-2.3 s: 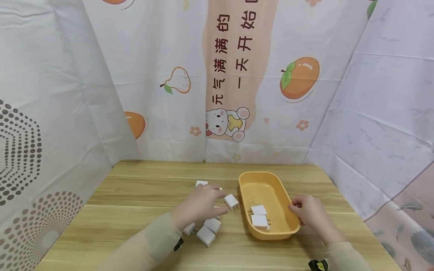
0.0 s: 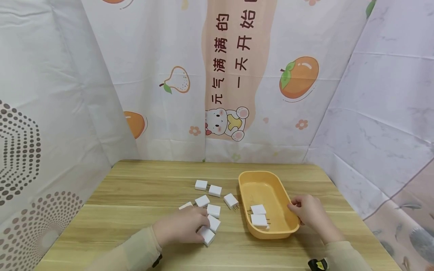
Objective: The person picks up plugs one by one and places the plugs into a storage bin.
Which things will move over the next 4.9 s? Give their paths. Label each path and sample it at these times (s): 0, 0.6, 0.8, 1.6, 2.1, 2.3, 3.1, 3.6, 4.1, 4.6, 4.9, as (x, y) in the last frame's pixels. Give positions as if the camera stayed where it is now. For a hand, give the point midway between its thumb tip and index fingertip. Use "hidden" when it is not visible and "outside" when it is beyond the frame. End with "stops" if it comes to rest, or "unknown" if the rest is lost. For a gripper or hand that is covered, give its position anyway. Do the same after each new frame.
white plug: (207, 236) (207, 237) (207, 238) (208, 238) (208, 238) (209, 235) (216, 211) (222, 210) (239, 203) (251, 198) (255, 198)
left hand: (207, 236) (206, 239) (207, 240) (209, 241) (209, 241) (211, 237) (220, 214) (227, 213) (243, 207) (256, 202) (258, 203)

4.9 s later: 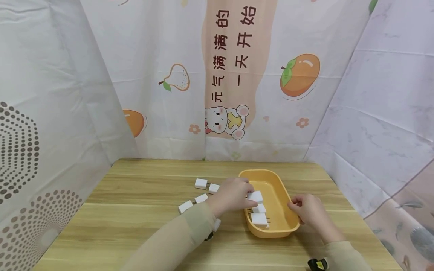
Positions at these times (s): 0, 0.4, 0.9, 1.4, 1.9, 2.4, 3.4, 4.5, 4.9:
white plug: (255, 197) (259, 199) (261, 203) (260, 206) (260, 207) (260, 207) (256, 206) stops
left hand: (258, 202) (260, 205) (260, 208) (261, 206) (261, 205) (260, 205) (232, 199) (198, 194) (195, 201)

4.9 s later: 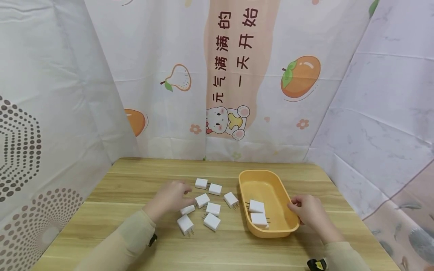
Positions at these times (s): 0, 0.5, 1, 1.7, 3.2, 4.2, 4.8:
white plug: (188, 209) (190, 206) (190, 206) (190, 205) (189, 201) (195, 190) (196, 191)
left hand: (196, 200) (195, 205) (191, 211) (189, 213) (192, 209) (201, 193) (203, 194)

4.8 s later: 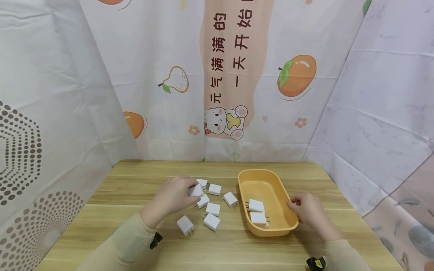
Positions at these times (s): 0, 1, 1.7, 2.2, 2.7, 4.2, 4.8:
white plug: (195, 191) (213, 195) (227, 199) (240, 199) (254, 202) (272, 213) (277, 222)
left hand: (202, 194) (220, 198) (234, 202) (247, 203) (261, 205) (274, 219) (273, 221)

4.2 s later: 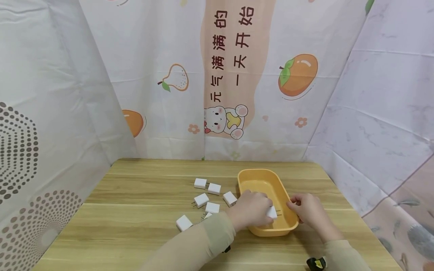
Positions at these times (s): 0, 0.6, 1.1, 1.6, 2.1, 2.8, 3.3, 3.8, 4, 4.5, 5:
white plug: (272, 213) (277, 221) stops
left hand: (274, 219) (273, 221) (273, 219) (260, 211) (243, 208) (221, 205) (205, 204) (194, 206) (194, 207) (189, 221) (188, 230)

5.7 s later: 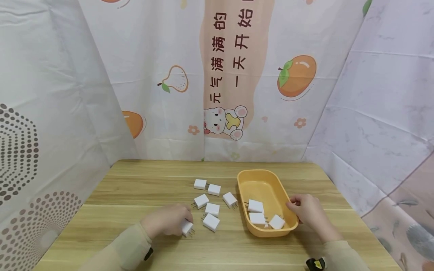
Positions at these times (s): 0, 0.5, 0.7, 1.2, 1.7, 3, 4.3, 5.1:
white plug: (186, 227) (187, 227) (187, 227) (188, 225) (191, 217) (204, 201) (250, 211) (269, 211)
left hand: (187, 231) (188, 233) (189, 233) (191, 230) (197, 220) (212, 204) (258, 214) (276, 214)

